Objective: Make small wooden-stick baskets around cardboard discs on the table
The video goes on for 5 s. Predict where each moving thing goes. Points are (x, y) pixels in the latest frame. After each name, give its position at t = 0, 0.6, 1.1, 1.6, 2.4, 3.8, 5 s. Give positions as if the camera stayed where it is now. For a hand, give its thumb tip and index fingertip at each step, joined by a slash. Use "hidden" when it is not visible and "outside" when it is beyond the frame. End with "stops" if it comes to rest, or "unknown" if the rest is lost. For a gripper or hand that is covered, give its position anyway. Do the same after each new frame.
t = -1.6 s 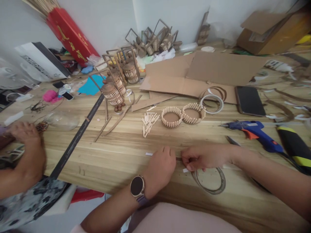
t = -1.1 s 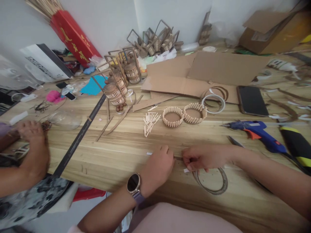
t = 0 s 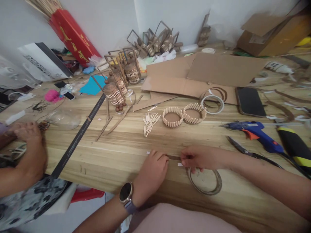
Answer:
thin roll of double-sided tape: (205, 179) (195, 174) (196, 173) (200, 176) (210, 177) (208, 179) (230, 199)
narrow brown cardboard strip: (175, 157) (171, 157) (170, 156) (174, 158) (178, 158) (181, 160) (187, 161)
left hand: (167, 160)/(169, 163) (170, 175)/(168, 173) (171, 175)/(170, 172) (174, 173)/(173, 168) (174, 170)/(175, 163) (176, 159)/(177, 164) (173, 160)/(174, 161)
right hand: (180, 166)/(188, 167) (173, 156)/(179, 164) (172, 156)/(179, 164) (178, 157)/(184, 166) (186, 158)/(190, 165) (189, 157)/(189, 165) (209, 175)/(210, 183)

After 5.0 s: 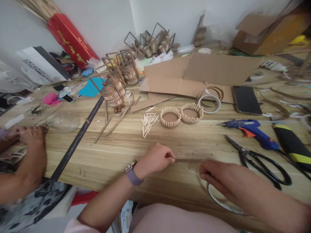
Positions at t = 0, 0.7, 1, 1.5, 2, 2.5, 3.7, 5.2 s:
thin roll of double-sided tape: (227, 197) (213, 179) (213, 178) (214, 178) (216, 178) (223, 177) (222, 179) (217, 180)
left hand: (172, 160)/(172, 161) (171, 160)/(173, 165) (177, 164)/(178, 168) (178, 169)/(181, 167) (179, 173)/(181, 168) (179, 173)/(182, 166) (185, 162)/(184, 163) (178, 161)/(184, 167)
right hand: (206, 174)/(208, 182) (190, 163)/(194, 170) (191, 162)/(194, 170) (190, 162)/(196, 170) (191, 159)/(197, 168) (199, 161)/(204, 168) (198, 160)/(200, 166) (195, 163)/(198, 171)

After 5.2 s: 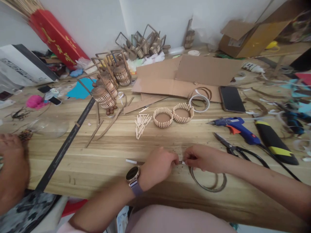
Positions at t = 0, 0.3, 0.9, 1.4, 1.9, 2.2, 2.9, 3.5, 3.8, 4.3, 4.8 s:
thin roll of double-sided tape: (208, 177) (208, 176) (207, 172) (208, 173) (222, 172) (222, 172) (223, 174) (215, 169) (216, 166) (216, 162) (217, 156)
narrow brown cardboard strip: (178, 162) (176, 156) (147, 166) (156, 165) (157, 165) (157, 165) (158, 165) (183, 162) (135, 160) (138, 161) (136, 143)
left hand: (172, 160)/(178, 166) (173, 161)/(175, 166) (179, 165)/(181, 166) (182, 174)/(181, 171) (181, 175)/(179, 172) (180, 174)/(179, 170) (180, 177)/(179, 171) (192, 166)/(187, 166) (187, 163)/(186, 174) (183, 163)/(183, 170) (164, 141)/(165, 150)
right hand: (188, 161)/(191, 169) (189, 161)/(191, 170) (187, 159)/(188, 166) (185, 159)/(197, 168) (198, 162)/(206, 168) (198, 160)/(202, 166) (200, 159)/(204, 167) (200, 161)/(205, 167) (199, 161)/(204, 167) (195, 164)/(199, 170) (220, 162)/(213, 145)

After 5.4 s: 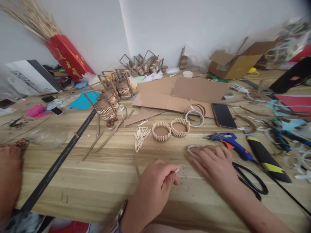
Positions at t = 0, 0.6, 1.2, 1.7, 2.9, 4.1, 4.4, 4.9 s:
narrow brown cardboard strip: (138, 168) (183, 175) (206, 172) (204, 173) (194, 179) (180, 177) stops
left hand: (173, 171)/(181, 173) (172, 177)/(180, 156) (160, 176)/(171, 168) (174, 178)/(174, 188) (174, 172)/(177, 178) (177, 179)/(180, 180) stops
right hand: (193, 157)/(193, 153) (196, 165)/(197, 173) (248, 163)/(246, 168) unknown

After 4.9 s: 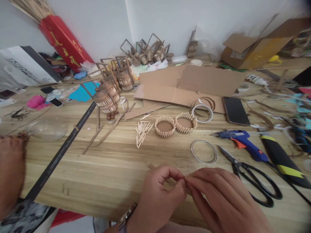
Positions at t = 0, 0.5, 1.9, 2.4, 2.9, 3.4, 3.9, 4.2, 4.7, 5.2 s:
narrow brown cardboard strip: (186, 181) (186, 184) (189, 187) (189, 187) (176, 174) (167, 165) (180, 165) (175, 169) (177, 173) (176, 171)
left hand: (180, 182)/(184, 182) (180, 183)/(183, 187) (179, 184)/(188, 190) (180, 184)/(188, 191) (161, 162)/(159, 166) (158, 155)/(154, 161) (153, 152)/(161, 158) (186, 180)/(180, 184) (184, 180)/(179, 184) (178, 176)/(179, 180)
right hand: (193, 186)/(182, 179) (192, 185)/(184, 181) (193, 183)/(188, 185) (192, 183)/(189, 187) (211, 166)/(210, 171) (212, 160)/(217, 165) (189, 177)/(191, 189) (184, 179)/(189, 194) (186, 179)/(190, 193) (187, 180)/(184, 178)

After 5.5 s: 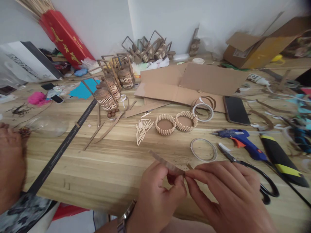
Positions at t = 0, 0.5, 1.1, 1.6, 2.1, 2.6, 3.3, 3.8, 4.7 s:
narrow brown cardboard strip: (176, 170) (176, 173) (176, 172) (176, 172) (176, 173) (177, 175) (176, 176) (163, 162) (171, 160)
left hand: (176, 176)/(181, 184) (177, 179)/(183, 186) (176, 178)/(180, 185) (176, 180)/(183, 186) (178, 179)/(185, 187) (177, 179)/(188, 189) (179, 184)/(188, 191) (159, 159)/(163, 162) (176, 169)/(163, 173)
right hand: (190, 177)/(187, 178) (193, 179)/(188, 181) (191, 175)/(187, 182) (192, 177)/(189, 184) (192, 175)/(188, 185) (192, 178)/(190, 188) (194, 178)/(192, 188) (218, 153)/(220, 151) (184, 171)/(185, 183)

